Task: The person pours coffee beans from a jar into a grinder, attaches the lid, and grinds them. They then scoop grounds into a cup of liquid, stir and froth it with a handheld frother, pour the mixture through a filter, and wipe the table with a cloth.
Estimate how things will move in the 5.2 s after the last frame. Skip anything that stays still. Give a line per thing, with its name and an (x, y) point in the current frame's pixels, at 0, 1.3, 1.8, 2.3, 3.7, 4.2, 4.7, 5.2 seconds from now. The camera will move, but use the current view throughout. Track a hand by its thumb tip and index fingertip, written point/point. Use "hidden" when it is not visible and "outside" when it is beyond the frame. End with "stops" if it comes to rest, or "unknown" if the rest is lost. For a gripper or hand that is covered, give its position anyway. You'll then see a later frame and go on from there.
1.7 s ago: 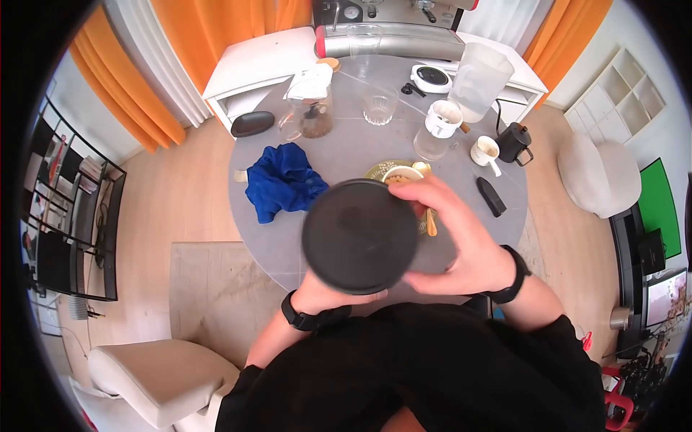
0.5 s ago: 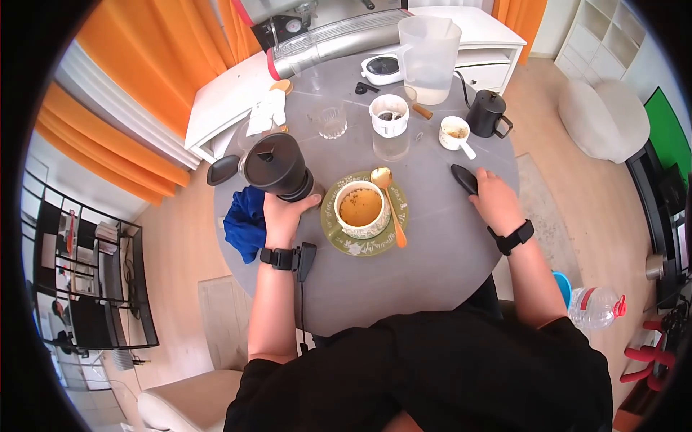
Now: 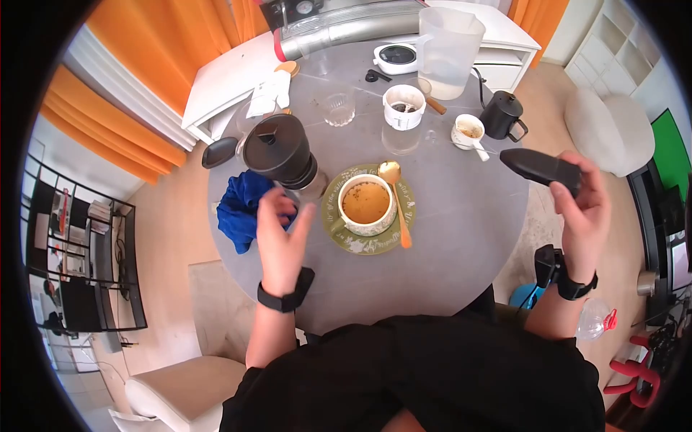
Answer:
black handheld milk frother: (538, 170) (379, 89) (357, 91) (353, 102) (348, 107) stops
floral cup with green handle: (367, 205) (374, 163) (357, 169) (358, 171) (362, 180) stops
left hand: (313, 210)/(284, 192) (333, 179)/(345, 200) (321, 186)/(330, 207) (321, 188)/(329, 209) (324, 193)/(330, 218) stops
right hand: (545, 186)/(555, 155) (371, 122)/(353, 55) (359, 126)/(338, 53) (350, 140)/(328, 72) (356, 133)/(331, 85) (364, 132)/(346, 82) stops

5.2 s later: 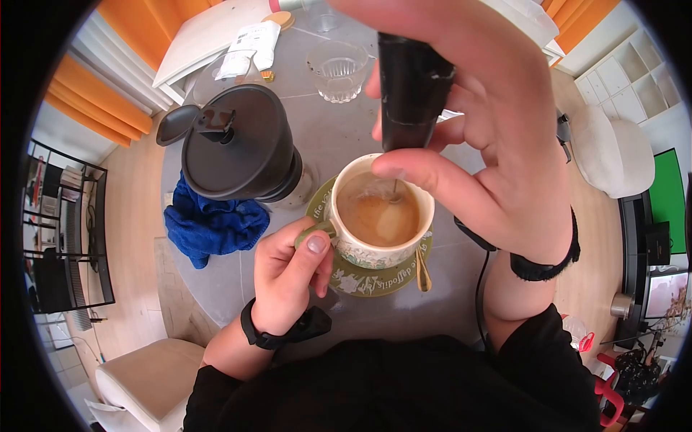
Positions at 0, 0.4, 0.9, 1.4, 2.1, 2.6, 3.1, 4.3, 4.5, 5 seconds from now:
black handheld milk frother: (412, 93) (410, 94) (409, 94) (419, 92) (418, 135) (410, 174) (407, 165) (439, 130) (438, 133) (460, 146)
floral cup with green handle: (381, 211) (380, 209) (380, 211) (389, 211) (401, 227) (395, 222) (395, 224) (373, 208) (368, 201) (363, 208)
left hand: (317, 231)/(314, 266) (317, 230)/(314, 266) (316, 231)/(314, 267) (328, 238)/(349, 264) (338, 260)/(372, 257) (331, 259)/(368, 257) (322, 262)/(365, 263) (332, 252)/(329, 266) (323, 245)/(328, 261) (313, 250)/(333, 257)
right hand: (413, 157)/(434, 32) (401, 166)/(419, 37) (406, 168)/(430, 39) (421, 176)/(463, 46) (369, 199)/(390, 59) (367, 202)/(400, 34) (446, 105)/outside (398, 212)/(478, 47) (389, 162)/outside (388, 224)/(480, 65)

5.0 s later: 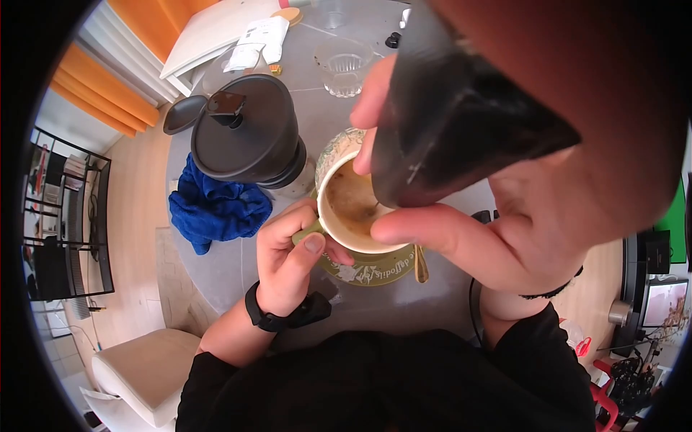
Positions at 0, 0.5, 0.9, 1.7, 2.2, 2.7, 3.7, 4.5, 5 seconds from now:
black handheld milk frother: (454, 124) (430, 141) (516, 66) (469, 55) (419, 92) (437, 92) (508, 62) (497, 53) (509, 65)
left hand: (316, 232)/(334, 242) (311, 221)/(330, 237) (324, 215)/(335, 225) (322, 211)/(330, 233) (323, 209)/(329, 237) (322, 207)/(328, 235) (327, 216)/(337, 227) stops
right hand: (389, 201)/(469, 50) (425, 145)/(499, 15) (428, 161)/(512, 24) (411, 156)/outside (424, 170)/outside (415, 171)/outside (400, 153)/outside (412, 170)/outside (400, 175)/outside

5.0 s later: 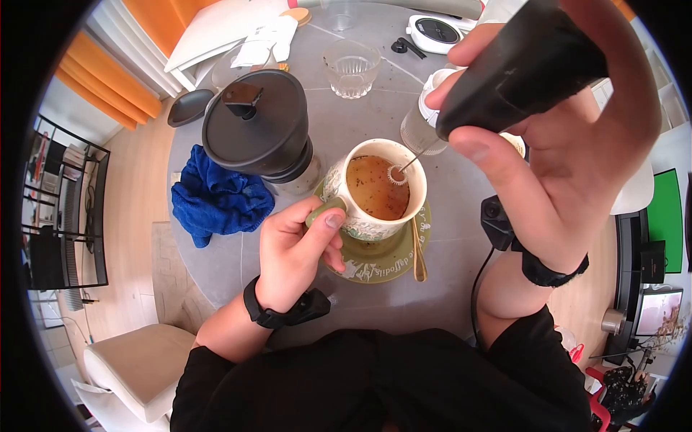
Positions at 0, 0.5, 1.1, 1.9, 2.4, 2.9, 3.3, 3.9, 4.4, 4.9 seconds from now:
black handheld milk frother: (515, 76) (506, 66) (428, 95) (431, 108) (436, 101) (428, 97) (419, 107) (412, 104) (419, 124) hidden
floral cup with green handle: (377, 188) (378, 189) (376, 186) (376, 186) (376, 186) (387, 199) (387, 202) (386, 198) (384, 196) (381, 194)
left hand: (334, 212)/(341, 226) (336, 214)/(344, 225) (331, 216)/(337, 229) (324, 213)/(334, 230) (322, 213)/(334, 229) (336, 224)/(344, 237) (340, 229)/(347, 239) (329, 217)/(339, 239) (333, 220)/(341, 238) (340, 224)/(340, 239)
right hand: (412, 170)/outside (432, 168)/(461, 3) (410, 166)/(416, 4) (402, 164)/(386, 15) (408, 168)/(387, 29) (393, 165)/(353, 39) (402, 167)/(359, 45) (409, 163)/(362, 50) (421, 165)/(361, 79) unknown

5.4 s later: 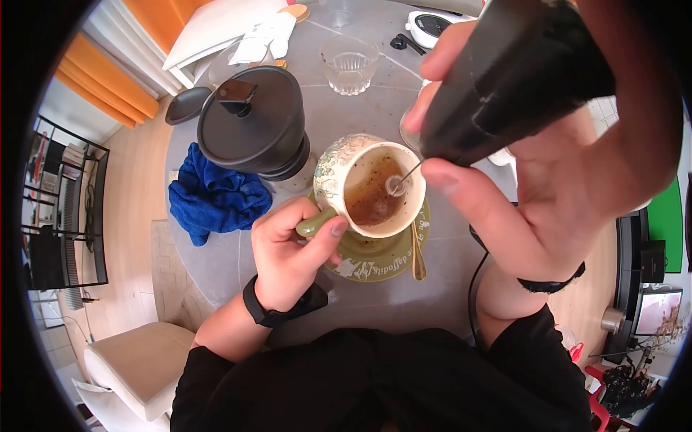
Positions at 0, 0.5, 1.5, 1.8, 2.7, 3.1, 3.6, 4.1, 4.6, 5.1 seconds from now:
black handheld milk frother: hidden hidden hidden (428, 156) (428, 118) (434, 142) (444, 125) (453, 134) (447, 152) (464, 134)
floral cup with green handle: (372, 186) (367, 183) (360, 177) (365, 175) (368, 181) stops
left hand: (340, 221)/(325, 237) (342, 223)/(321, 236) (338, 219)/(320, 232) (332, 213)/(328, 224) (325, 214)/(345, 237) (326, 215)/(344, 235) (323, 213)/(340, 238) (323, 216)/(340, 243) (322, 216)/(337, 243) unknown

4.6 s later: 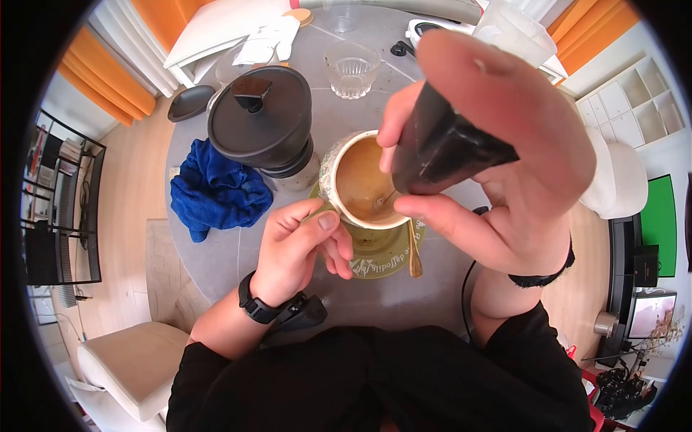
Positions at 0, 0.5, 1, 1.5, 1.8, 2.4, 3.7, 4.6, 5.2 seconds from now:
black handheld milk frother: (443, 146) (457, 134) (443, 151) (444, 151) (450, 139) hidden hidden hidden hidden
right hand: (390, 198)/(443, 50) (417, 194)/(403, 138) (389, 201)/(429, 93) (394, 202)/(405, 60) (408, 190)/(435, 63) unknown

